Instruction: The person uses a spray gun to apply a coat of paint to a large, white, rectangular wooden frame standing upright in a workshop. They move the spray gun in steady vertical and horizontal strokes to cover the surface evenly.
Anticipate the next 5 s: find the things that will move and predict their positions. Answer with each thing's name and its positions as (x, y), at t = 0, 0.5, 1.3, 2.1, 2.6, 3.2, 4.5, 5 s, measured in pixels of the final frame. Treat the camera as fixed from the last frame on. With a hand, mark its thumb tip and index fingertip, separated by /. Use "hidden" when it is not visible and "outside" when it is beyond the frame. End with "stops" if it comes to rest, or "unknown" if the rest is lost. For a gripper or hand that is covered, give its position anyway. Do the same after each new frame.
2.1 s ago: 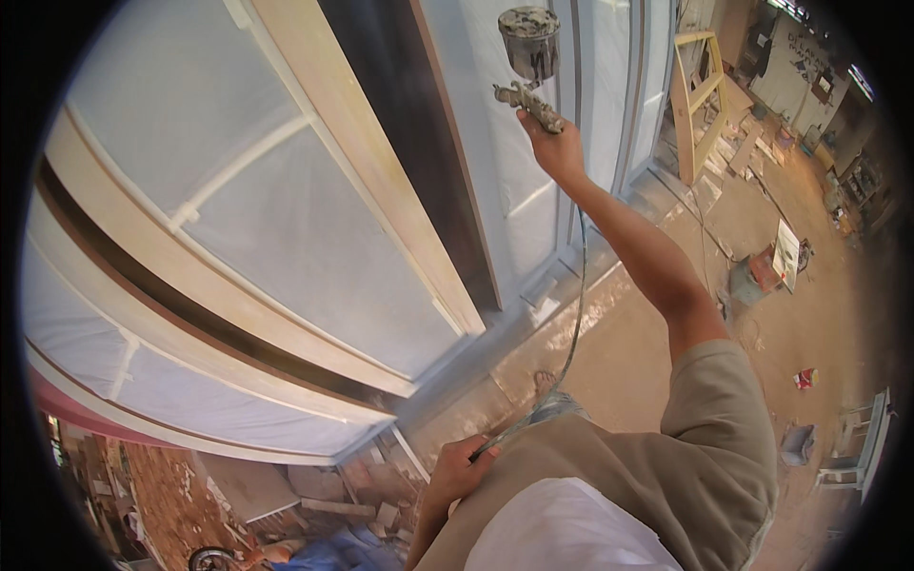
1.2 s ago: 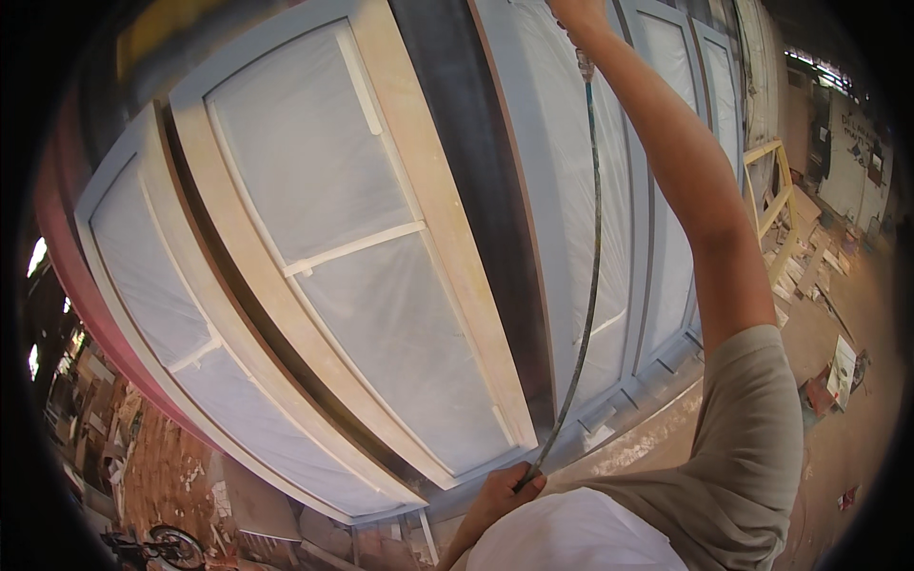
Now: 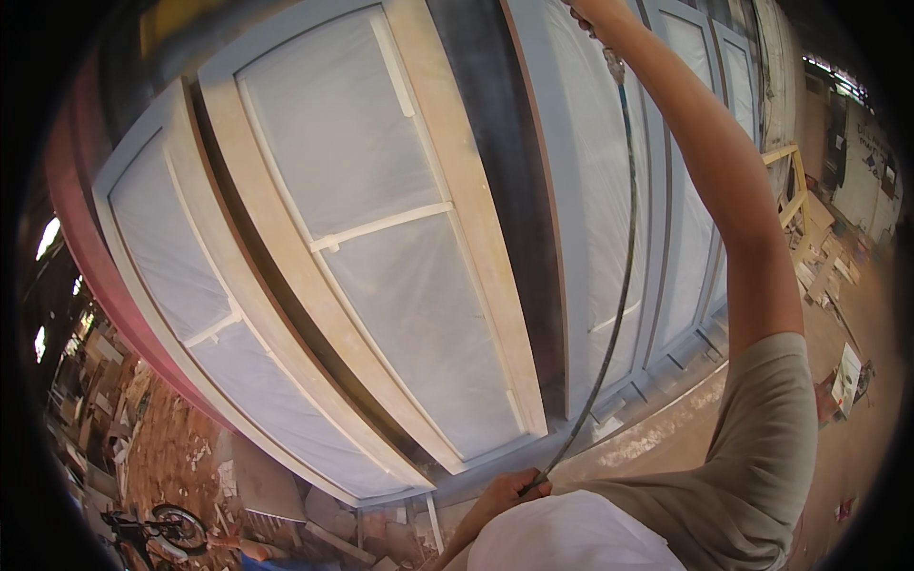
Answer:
metal spray gun with paint cup: (608, 54) (549, 51) (586, 347) (586, 416) (591, 323) (573, 51) (570, 371) (568, 429)
thin green air hose: (626, 293) (624, 353) (628, 475) (618, 485) (632, 453) (603, 401) (525, 526) (528, 523)
left hand: (551, 484)/(540, 492) (517, 511)/(512, 513) (576, 540)/(566, 549) (606, 526)/(602, 541) (569, 527)/(562, 537) (473, 518)/(472, 522) (434, 551)/(432, 554) (466, 557)/(460, 566)
right hand: outside (535, 58)/(558, 88) (585, 369)/(590, 372) (583, 432)/(592, 437) (589, 349)/(595, 352) (557, 74)/(578, 104) (556, 399)/(566, 408) (555, 446)/(563, 456)

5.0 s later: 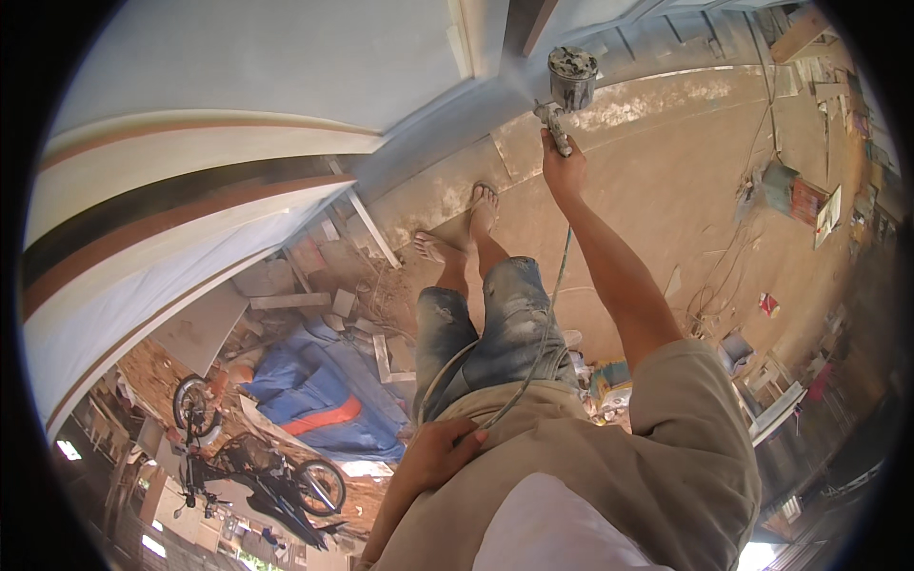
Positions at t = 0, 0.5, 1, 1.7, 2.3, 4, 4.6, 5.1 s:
metal spray gun with paint cup: (563, 103) (552, 99) hidden hidden hidden (539, 77) hidden hidden
thin green air hose: (547, 331) (533, 326) (559, 408) outside (505, 491) (492, 336) (443, 388) (269, 563)
left hand: (484, 436)/(476, 437) (462, 429)/(456, 430) (394, 461)/(393, 443) (333, 480)/(341, 461) (324, 471)/(328, 463) (409, 423)/(408, 423) (295, 426)/(299, 414) (224, 457)/(240, 444)

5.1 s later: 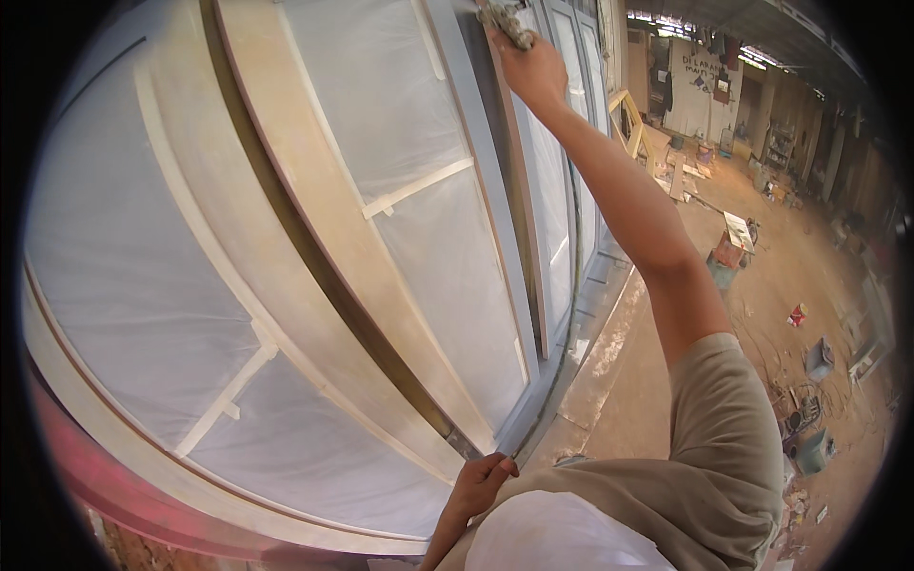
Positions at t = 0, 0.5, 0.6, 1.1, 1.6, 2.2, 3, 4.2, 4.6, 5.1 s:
metal spray gun with paint cup: (508, 20) (478, 73) (488, 107) (529, 258) (541, 345) (550, 368) (584, 303) (455, 200) (563, 198) (549, 212)
thin green air hose: (571, 314) (547, 343) (543, 365) (539, 453) (550, 476) (566, 469) (591, 433) (593, 326) (609, 289) (598, 316)
left hand: (509, 461)/(513, 474) (481, 482)/(486, 492) (475, 492)/(480, 503) (483, 528)/(485, 540) (521, 533)/(523, 547) (548, 514)/(554, 528) (576, 392)/(582, 387) (498, 341)/(472, 342) (404, 207)/(364, 209) (414, 219)/(372, 220)
right hand: (491, 34)/(513, 52) (465, 89)/(486, 103) (474, 126)/(494, 140) (516, 284)/(529, 296) (531, 363)/(541, 374) (542, 384)/(551, 392) (579, 346)/(565, 349) (467, 230)/(457, 245) (569, 235)/(559, 243) (557, 255)/(545, 261)

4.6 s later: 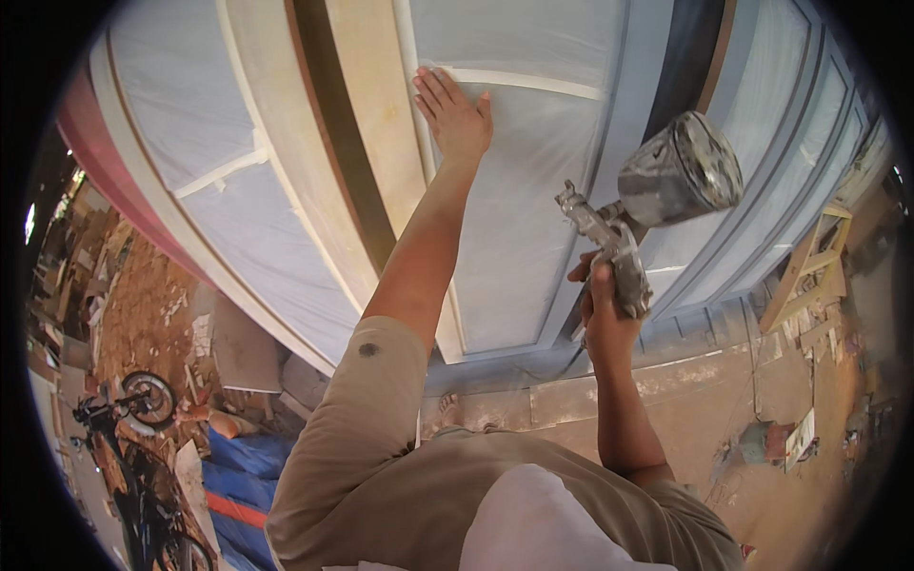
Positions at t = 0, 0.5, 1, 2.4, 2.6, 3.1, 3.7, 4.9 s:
metal spray gun with paint cup: (637, 214) (599, 212) (562, 220) hidden hidden (567, 120) (516, 280) (517, 326)
thin green air hose: (571, 363) (518, 372) (486, 376) (545, 279) (553, 271) (581, 348) (543, 400) (529, 424)
left hand: (487, 91)/(437, 70) (490, 109)/(439, 85) (445, 115)/(407, 89) (445, 396)/(440, 389) (449, 401)/(446, 399) (460, 449)/(462, 447) (477, 526)/(476, 528) (466, 466)/(444, 463)
right hand: (594, 261)/(586, 257) (549, 267)/(547, 260) (518, 274)/(521, 266) outside unknown

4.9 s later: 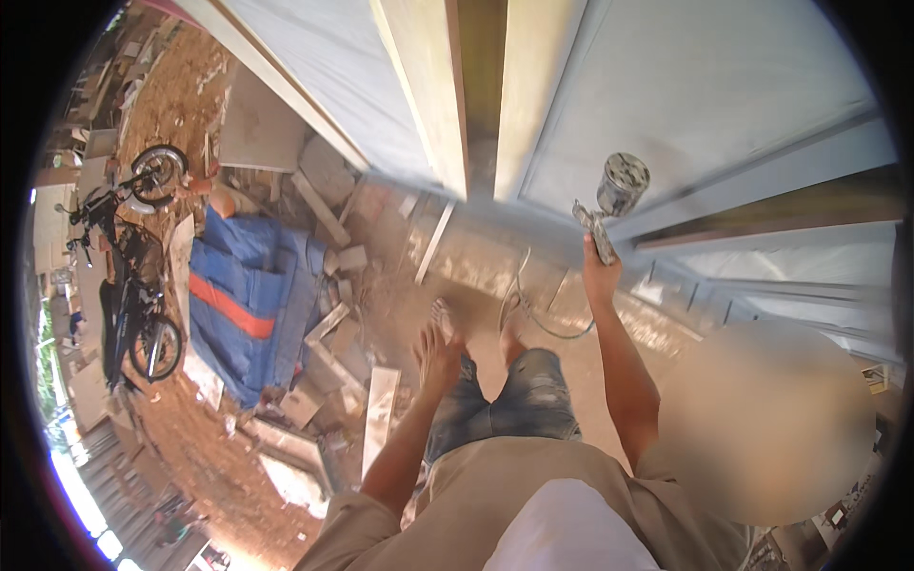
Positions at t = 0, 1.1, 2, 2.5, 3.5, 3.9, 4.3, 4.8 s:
metal spray gun with paint cup: (608, 208) hidden (695, 157) hidden (684, 187) hidden (611, 194) (549, 223)
thin green air hose: (557, 335) (455, 237) (560, 380) hidden (556, 409) (591, 344) (555, 338) (495, 315)
left hand: (461, 343)/(438, 325) (494, 80)/(455, 53) (451, 10)/(451, 15) (456, 14)/(458, 16) (423, 246)/(421, 241) (424, 309)/(418, 308) (442, 381)/(440, 384) (474, 451)/(457, 456)

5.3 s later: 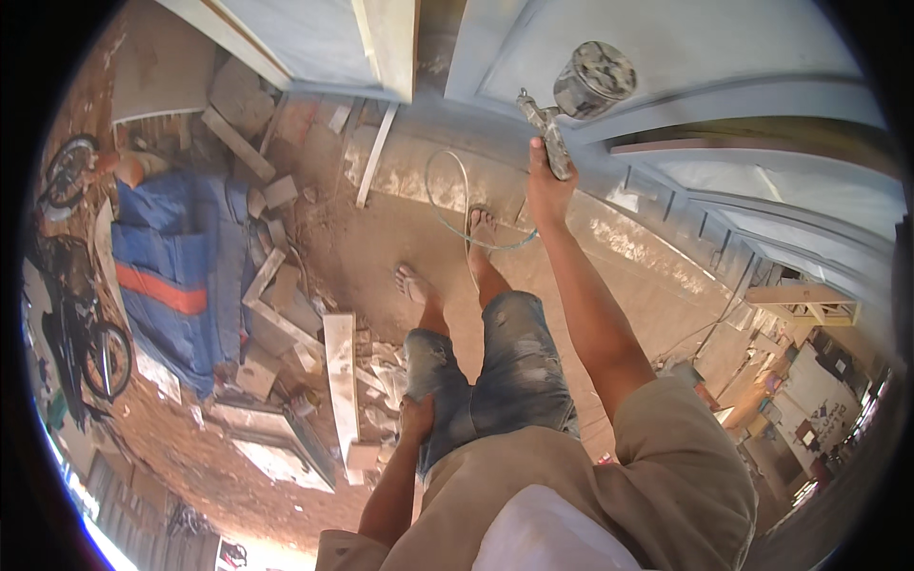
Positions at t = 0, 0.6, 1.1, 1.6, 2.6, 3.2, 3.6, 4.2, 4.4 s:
metal spray gun with paint cup: (568, 111) (616, 131) (527, 137) (657, 111) hidden hidden hidden (492, 150) (477, 214)
thin green air hose: (478, 243) (508, 240) (463, 247) (584, 249) hidden hidden (399, 458) (330, 269) (364, 255)
left hand: (430, 395)/(407, 397) (426, 392)/(405, 392) (452, 403)/(429, 407) (441, 367)/(424, 366) (281, 250)/(285, 244) (287, 244)/(294, 239) (263, 274)/(268, 264) (428, 251)/(437, 258) (412, 294)/(422, 281)
right hand: (534, 140)/(536, 149) (573, 159)/(574, 165) (509, 160)/(520, 170) (621, 144)/(617, 150) unknown

